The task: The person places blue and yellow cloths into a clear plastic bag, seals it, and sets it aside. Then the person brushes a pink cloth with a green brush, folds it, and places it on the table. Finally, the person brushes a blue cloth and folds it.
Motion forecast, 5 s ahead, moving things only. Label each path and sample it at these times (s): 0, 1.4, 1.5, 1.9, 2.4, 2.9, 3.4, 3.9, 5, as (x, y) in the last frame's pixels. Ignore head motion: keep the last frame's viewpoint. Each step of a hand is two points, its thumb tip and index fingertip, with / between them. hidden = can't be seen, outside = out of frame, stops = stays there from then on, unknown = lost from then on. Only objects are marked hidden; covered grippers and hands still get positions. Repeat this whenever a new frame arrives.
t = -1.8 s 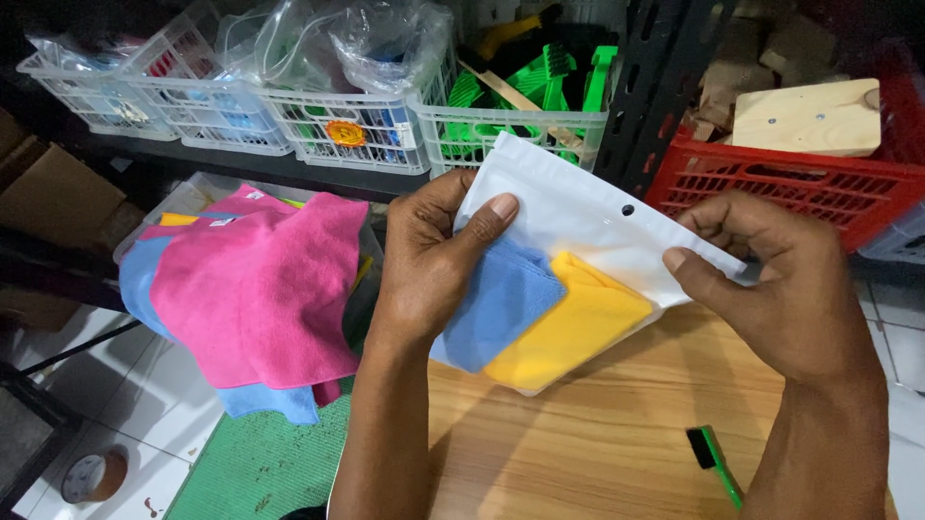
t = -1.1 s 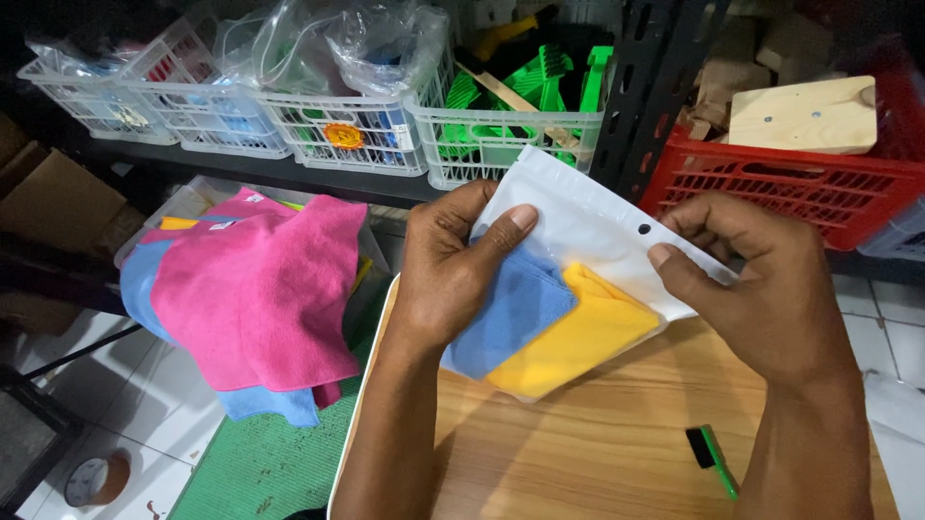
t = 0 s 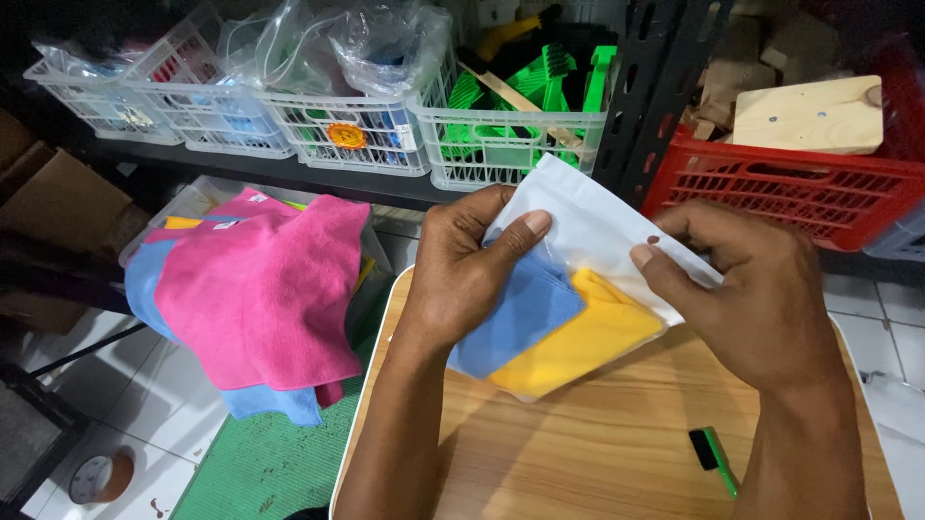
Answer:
clear plastic bag with blue and yellow cloths: (578, 283) (593, 312) (600, 315) (606, 318) (616, 328) (617, 329) (587, 257) (569, 200) outside
left hand: (544, 214)/(533, 240) (596, 244)/(570, 274) (607, 249)/(558, 284) (611, 251)/(562, 285) (629, 263)/(586, 296) (628, 265)/(625, 277) (477, 180)/(486, 168) (500, 192)/(487, 170) outside
right hand: (641, 246)/(645, 256) (639, 259)/(638, 243) (639, 250)/(645, 251) (641, 259)/(643, 243) (643, 245)/(655, 255) (643, 236)/(652, 249) (668, 226)/(662, 200) (639, 235)/(637, 192) outside/(221, 480)

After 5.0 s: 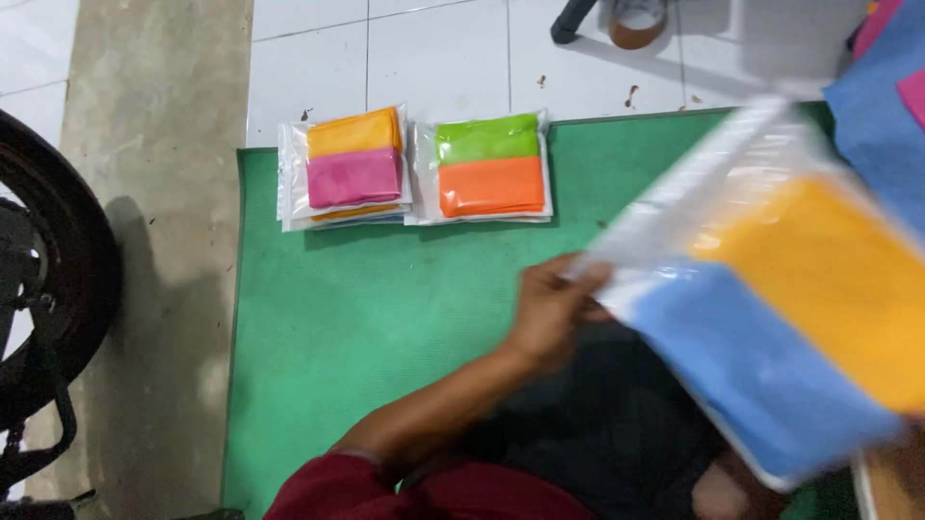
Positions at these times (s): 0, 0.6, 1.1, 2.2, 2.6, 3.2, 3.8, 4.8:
clear plastic bag with blue and yellow cloths: (773, 296) (454, 207) (446, 203) (450, 210) stops
pink cloth: (913, 95) (913, 95) (913, 95) (913, 95) (913, 95) (913, 95) outside outside
left hand: (610, 273)/(609, 264) (392, 248)/(393, 245) (389, 252)/(388, 254) unknown
right hand: (782, 317)/(833, 258) (520, 214)/(542, 172) (501, 229)/(497, 188) (626, 334)/(602, 310) (808, 440)/(777, 393) outside outside outside

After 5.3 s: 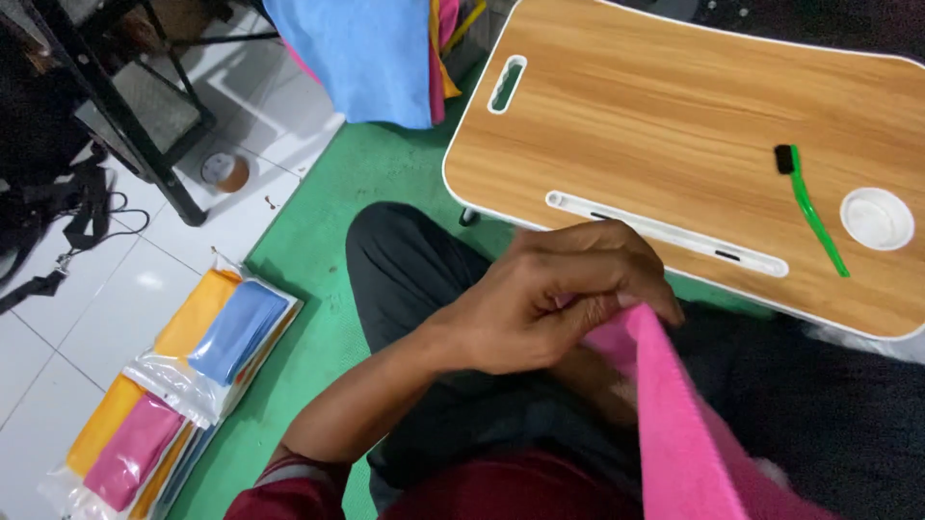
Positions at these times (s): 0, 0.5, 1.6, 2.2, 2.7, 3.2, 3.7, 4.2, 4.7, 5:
pink cloth: (687, 433) (705, 286) (762, 135) (663, 204) (647, 191) (669, 182) (683, 181) (661, 182) (666, 184) (691, 181)
green brush with black bristles: (809, 211) hidden hidden (811, 224) (772, 187) (769, 119) (607, 103) (794, 86) (805, 87) (620, 118)
left hand: (627, 308)/(675, 324) (574, 196)/(550, 178) (536, 3)/(528, 10) (582, 148)/(594, 112) (602, 151)/(601, 100) (594, 138)/(593, 91) (578, 147)/(568, 101) stops

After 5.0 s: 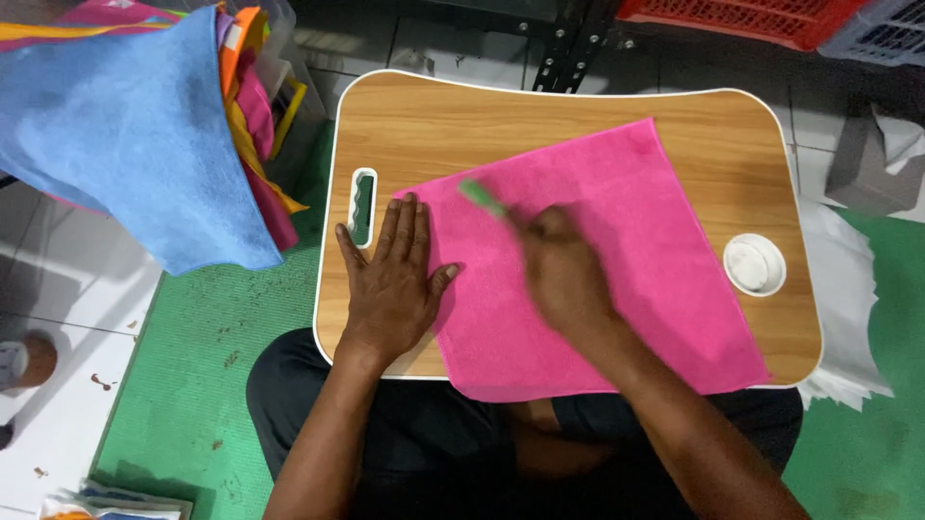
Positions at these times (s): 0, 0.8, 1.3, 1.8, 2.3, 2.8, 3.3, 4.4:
pink cloth: (585, 267) (565, 270) (567, 270) (570, 265) (577, 270) (588, 234) (574, 237) (579, 239)
green brush with black bristles: (494, 207) (637, 165) (608, 189) (567, 215) (603, 231) (550, 197) (681, 151) (743, 184)
left hand: (459, 258)/(426, 207) (458, 260)/(425, 207) (457, 261)/(425, 208) (456, 262)/(425, 208) (518, 269)/(497, 195) (521, 238)/(481, 166) (510, 255)/(473, 192) (508, 262)/(474, 192)
right hand: (541, 233)/(519, 211) (651, 208)/(663, 199) (632, 242)/(621, 220) (603, 263)/(595, 242) (622, 278)/(613, 244) (576, 241)/(556, 217) (684, 202)/(686, 183) (747, 213)/(745, 237)

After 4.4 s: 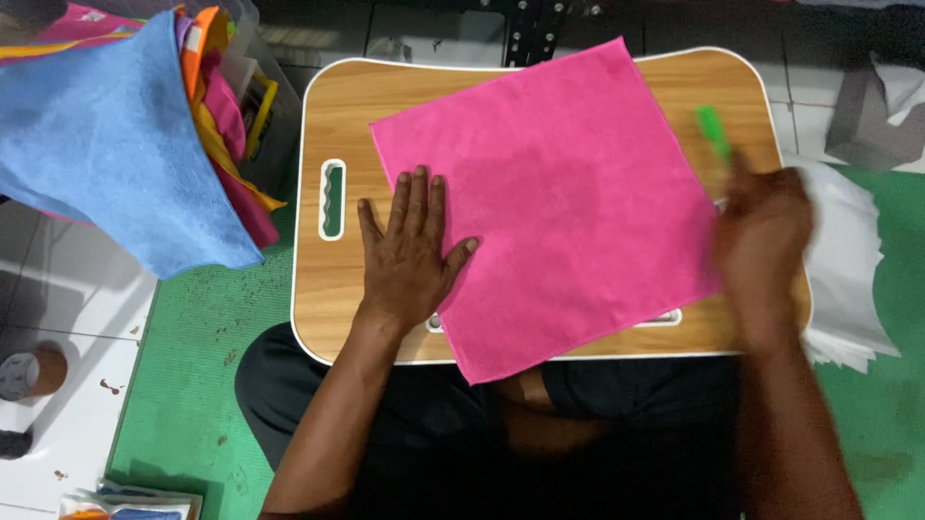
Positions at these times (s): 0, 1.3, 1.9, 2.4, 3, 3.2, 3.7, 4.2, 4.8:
pink cloth: (549, 212) (562, 209) (563, 212) (562, 213) (560, 214) (557, 203) (561, 172) (543, 182) (540, 182)
green brush with black bristles: (718, 142) (555, 235) (547, 264) (612, 257) (724, 281) (692, 285) (571, 273) (590, 278) (674, 248)
left hand: (479, 241)/(440, 173) (505, 275)/(477, 207) (506, 281)/(481, 216) (507, 282)/(480, 219) (578, 265)/(564, 190) (614, 219)/(597, 155) (515, 268)/(496, 207) (503, 284)/(482, 220) (502, 287)/(478, 222)
right hand: (724, 172)/(724, 198) (596, 274)/(574, 230) (604, 298)/(576, 252) (654, 317)/(632, 272) (745, 330)/(748, 293) (723, 337)/(716, 296) (609, 315)/(586, 279) (646, 329)/(626, 285) (697, 268)/(689, 236)

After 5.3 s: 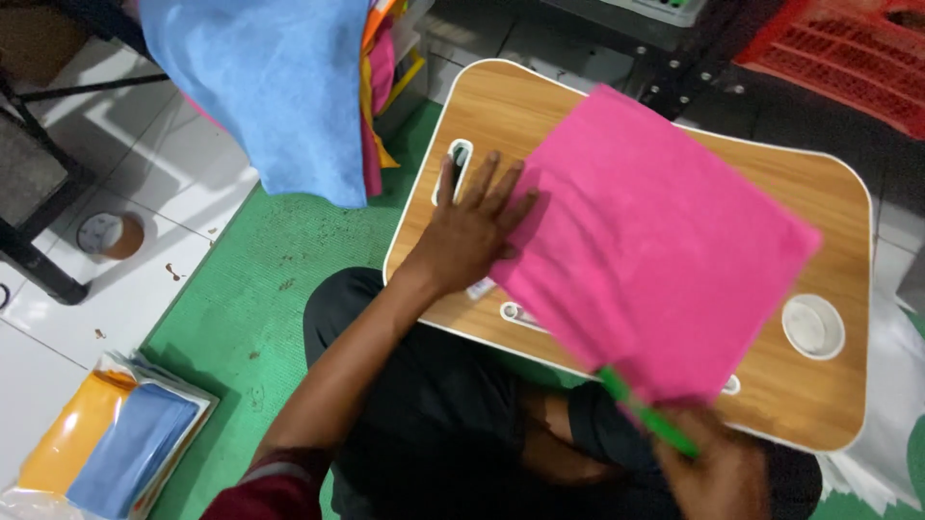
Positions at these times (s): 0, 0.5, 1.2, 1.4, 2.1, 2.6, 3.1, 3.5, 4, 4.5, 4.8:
pink cloth: (647, 246) (605, 234) (579, 224) (582, 223) (576, 227) (589, 232) (571, 234) (571, 225) (602, 243) (609, 262) (568, 247)
green brush with black bristles: (646, 413) (530, 233) (522, 205) (554, 181) (625, 103) (617, 115) (568, 130) (547, 197) (674, 184) (679, 310) (683, 315)
left hand: (513, 257)/(535, 194) (480, 300)/(471, 241) (466, 291)/(462, 239) (466, 290)/(464, 239) (461, 290)/(463, 240) (465, 295)/(465, 243) (455, 288)/(459, 243) (451, 286)/(459, 242) (487, 288)/(485, 234) (510, 256)/(526, 189) (502, 179)/(550, 137)
right hand: (658, 435)/(654, 408) (566, 261)/(540, 228) (566, 226)/(542, 221) (586, 203)/(566, 181) (649, 140)/(630, 109) (639, 139)/(635, 138) (592, 157)/(597, 148) (603, 210)/(590, 200) (707, 223)/(689, 184) (704, 358)/(692, 315) (716, 359)/(703, 311)

